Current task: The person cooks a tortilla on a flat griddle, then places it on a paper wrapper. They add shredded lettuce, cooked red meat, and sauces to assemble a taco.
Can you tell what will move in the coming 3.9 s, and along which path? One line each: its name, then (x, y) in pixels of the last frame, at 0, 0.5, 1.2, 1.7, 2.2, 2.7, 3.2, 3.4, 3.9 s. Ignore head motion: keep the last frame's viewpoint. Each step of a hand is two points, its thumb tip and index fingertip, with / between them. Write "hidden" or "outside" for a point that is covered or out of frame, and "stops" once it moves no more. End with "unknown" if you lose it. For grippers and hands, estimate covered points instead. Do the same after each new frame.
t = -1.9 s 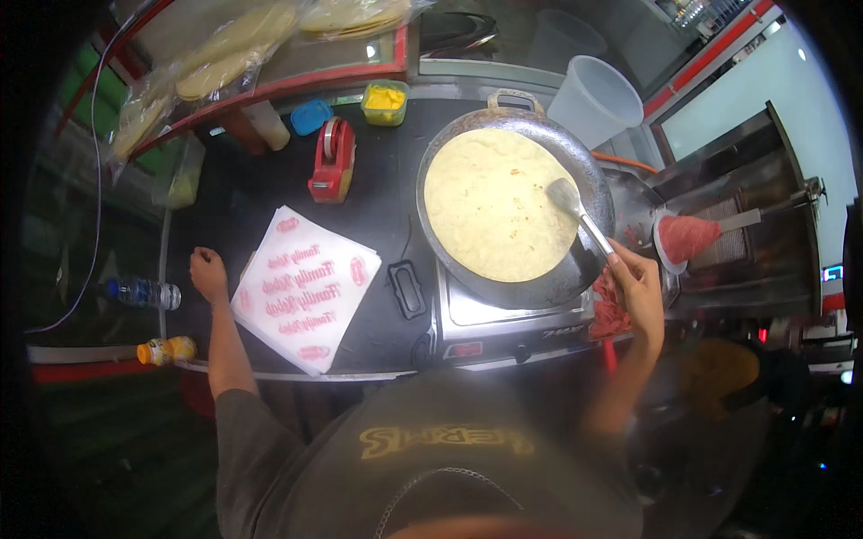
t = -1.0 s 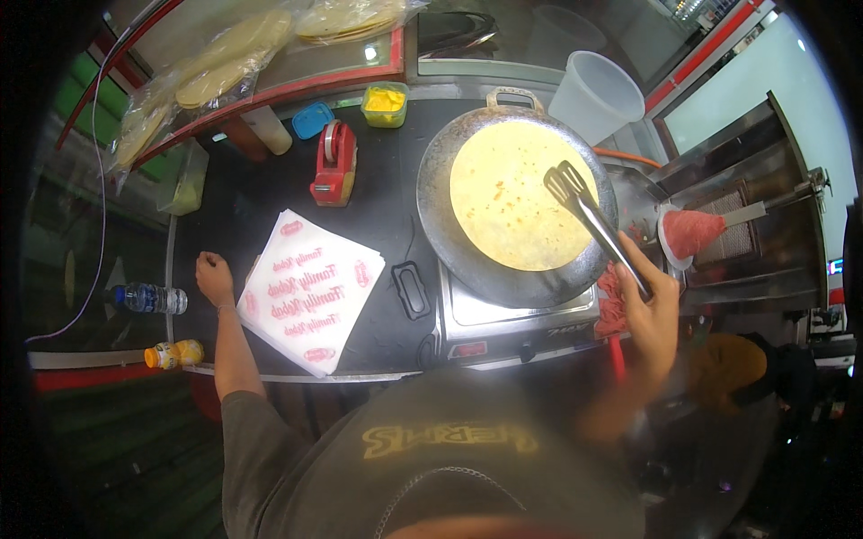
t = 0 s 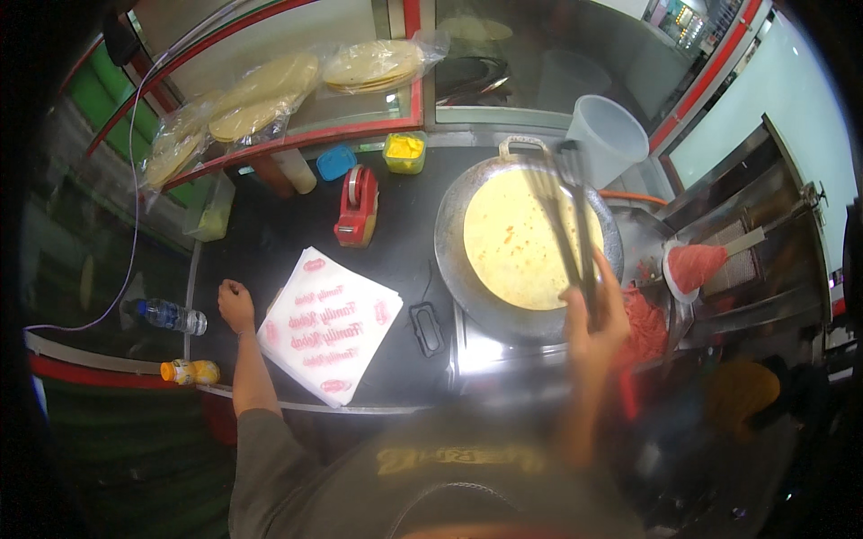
right hand: (575, 292)/(592, 255) (518, 400)/(522, 415) (501, 409)/(506, 397) stops

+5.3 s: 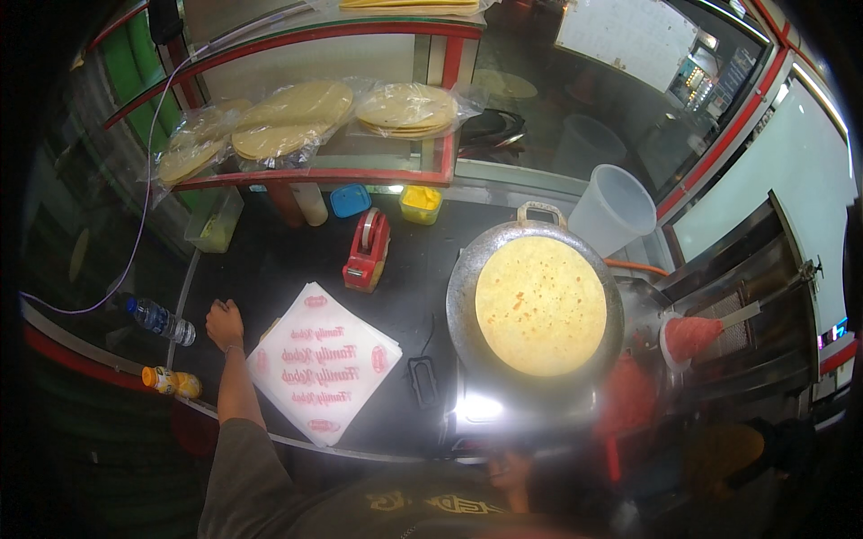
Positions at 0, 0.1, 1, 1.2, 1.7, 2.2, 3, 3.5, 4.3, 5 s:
metal slotted tongs: hidden hidden hidden hidden hidden hidden (380, 417) (324, 359) stops
white paper wrapper with pink print: (324, 362) (324, 362) (324, 362) (324, 362) (324, 362) (324, 362) (324, 362) (326, 380) (326, 377) (329, 363)
left hand: (229, 304)/(225, 310) (229, 304)/(225, 310) (226, 303)/(224, 310) (228, 301)/(225, 308) (226, 303)/(225, 310) (228, 300)/(226, 307) (240, 287)/(245, 304) (239, 288)/(249, 307) (290, 366)/(265, 325) (278, 338)/(264, 327)
right hand: (490, 460)/(492, 452) (490, 461)/(492, 452) (488, 460)/(491, 452) (489, 460)/(491, 452) (487, 461)/(490, 451) (493, 456)/(496, 448) (401, 443)/(389, 425) (346, 385)/(341, 345) (340, 385)/(358, 324) (337, 384)/(350, 327)

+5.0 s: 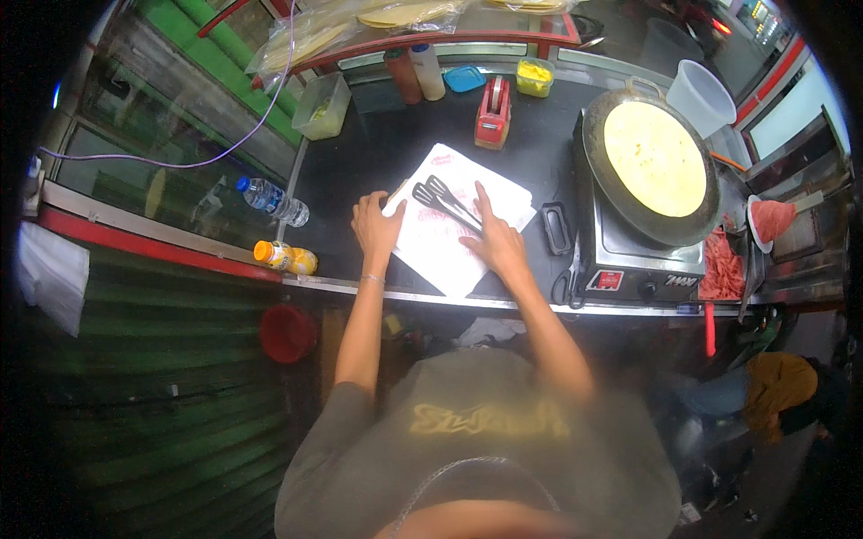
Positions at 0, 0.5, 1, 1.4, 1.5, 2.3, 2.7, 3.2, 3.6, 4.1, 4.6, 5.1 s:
metal slotted tongs: (454, 209) (454, 212) (689, 251) (723, 140) (735, 140) (696, 170) (702, 124) (726, 213) (747, 217) (488, 255) (517, 237) (516, 231)
round toasted tortilla: (655, 158) (655, 158) (655, 158) (691, 123) (692, 124) (634, 164) (659, 114) (662, 161) stops
left hand: (401, 203)/(385, 196) (394, 199)/(382, 192) (379, 196)/(376, 194) (374, 196)/(372, 195) (373, 196)/(371, 196) (372, 197)/(370, 199) (367, 201)/(366, 201) (365, 202)/(364, 202) (375, 201)/(374, 199) (384, 198)/(385, 201) (388, 198)/(390, 198) (386, 197)/(384, 192)
right hand: (464, 241)/(482, 180) (476, 250)/(480, 217) (709, 299)/(708, 258) (730, 180)/(727, 158) (745, 181)/(741, 161) (721, 193)/(723, 211) (730, 139)/(715, 120) (751, 234)/(745, 211) (743, 236)/(747, 212) (497, 294)/(504, 298) (511, 273)/(518, 272) (509, 263)/(517, 261)

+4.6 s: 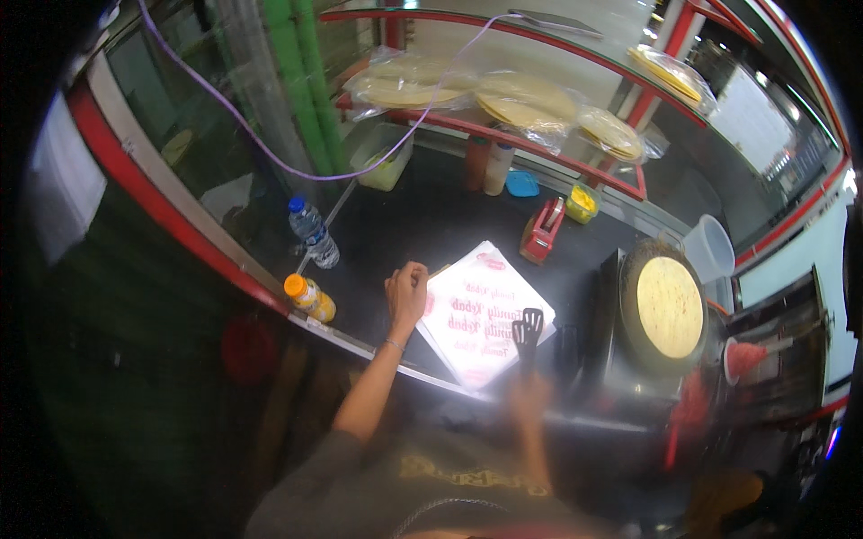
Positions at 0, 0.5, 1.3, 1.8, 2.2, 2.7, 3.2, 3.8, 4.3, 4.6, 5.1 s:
metal slotted tongs: (527, 344) (531, 340) (531, 337) (530, 336) (530, 334) (530, 336) (531, 336) (529, 337) (587, 346) (662, 394) (721, 306)
round toasted tortilla: (670, 307) (670, 307) (670, 307) (670, 307) (670, 307) (670, 307) (670, 307) (670, 307) (670, 307) (670, 307) (698, 280)
right hand: (514, 374)/(519, 374) (518, 366)/(523, 365) (518, 364)/(522, 362) (516, 363)/(521, 360) (516, 364)/(521, 361) (517, 364)/(521, 362) (517, 364)/(521, 360) (517, 364)/(522, 360) (567, 382)/(590, 366) (658, 427)/(674, 401) (715, 339)/(721, 325)

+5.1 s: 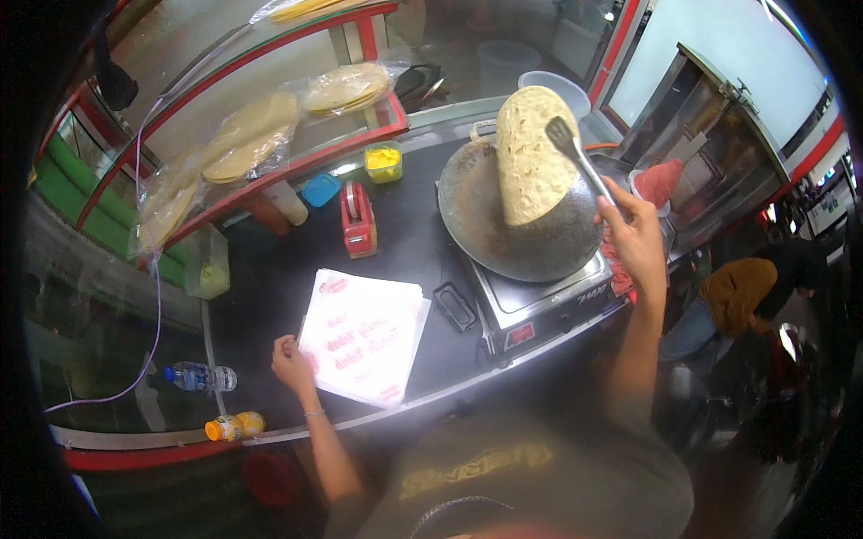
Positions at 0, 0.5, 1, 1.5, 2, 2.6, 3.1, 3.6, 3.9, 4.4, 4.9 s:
metal slotted tongs: (583, 162) (613, 208) (518, 154) (377, 359) (409, 363) (634, 273) (653, 261) (650, 250) (653, 270) (640, 265) (652, 254)
round toasted tortilla: (537, 154) (497, 195) (469, 153) (362, 333) stops
bunch of red meat strips: hidden hidden hidden hidden hidden (627, 263) (630, 235) (525, 219) stops
bunch of red meat strips: hidden hidden hidden hidden hidden hidden hidden hidden hidden (629, 244) (626, 227)
left hand: (291, 342)/(292, 338) (285, 349)/(286, 345) (303, 342)/(293, 334) (311, 338)/(303, 330) (302, 340)/(296, 331) (323, 288)/(302, 282) (296, 268)/(291, 281) (274, 273)/(280, 285) (276, 274)/(282, 284) (279, 277)/(283, 288) (285, 277)/(288, 288)
right hand: (599, 202)/(598, 180) (627, 227)/(622, 218) (555, 181)/(545, 161) (424, 368)/(404, 352) (438, 379)/(424, 355) (633, 287)/(640, 288) (652, 282)/(661, 269) (648, 264)/(663, 249) (649, 279)/(653, 281) (638, 277)/(644, 275) (654, 278)/(660, 271)

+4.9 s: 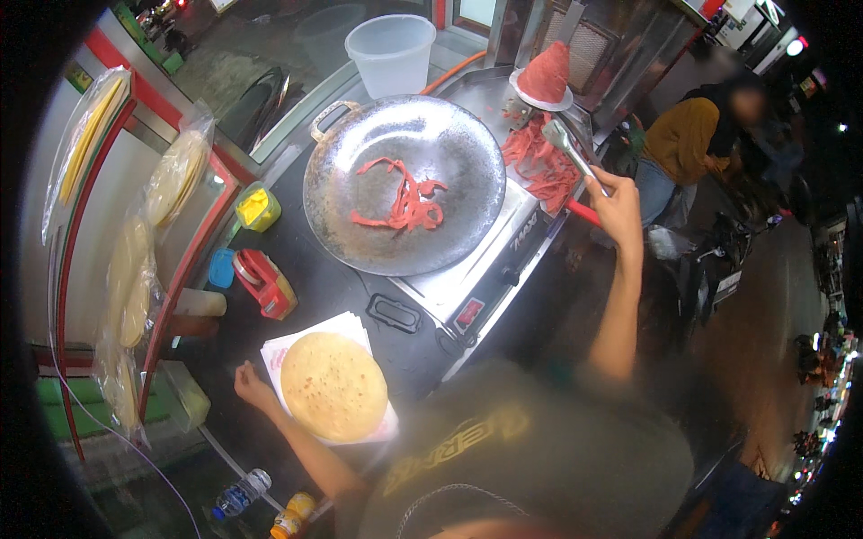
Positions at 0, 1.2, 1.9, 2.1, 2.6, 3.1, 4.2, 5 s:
metal slotted tongs: (573, 154) (571, 170) (509, 189) (461, 201) (450, 194) (437, 171) (507, 190) (452, 175)
bunch of red meat strips: (403, 199) (403, 199) (403, 199) (388, 207) (390, 181) (398, 170) (408, 191) (377, 179)
bunch of red meat strips: (531, 139) (452, 169) (447, 169) hidden hidden hidden hidden hidden
left hand: (246, 362)/(254, 369) (240, 363)/(247, 366) (245, 360)/(252, 365) (247, 359)/(252, 366) (245, 359)/(253, 366) (239, 363)/(247, 368) (231, 371)/(240, 369) (371, 316)/(362, 316)
right hand: (587, 179)/(590, 167) (581, 191)/(581, 174) (520, 202)/(522, 176) (489, 229)/(483, 198) (467, 210)/(464, 180) (461, 189)/(453, 161) (534, 206)/(520, 177) (490, 199)/(481, 164)

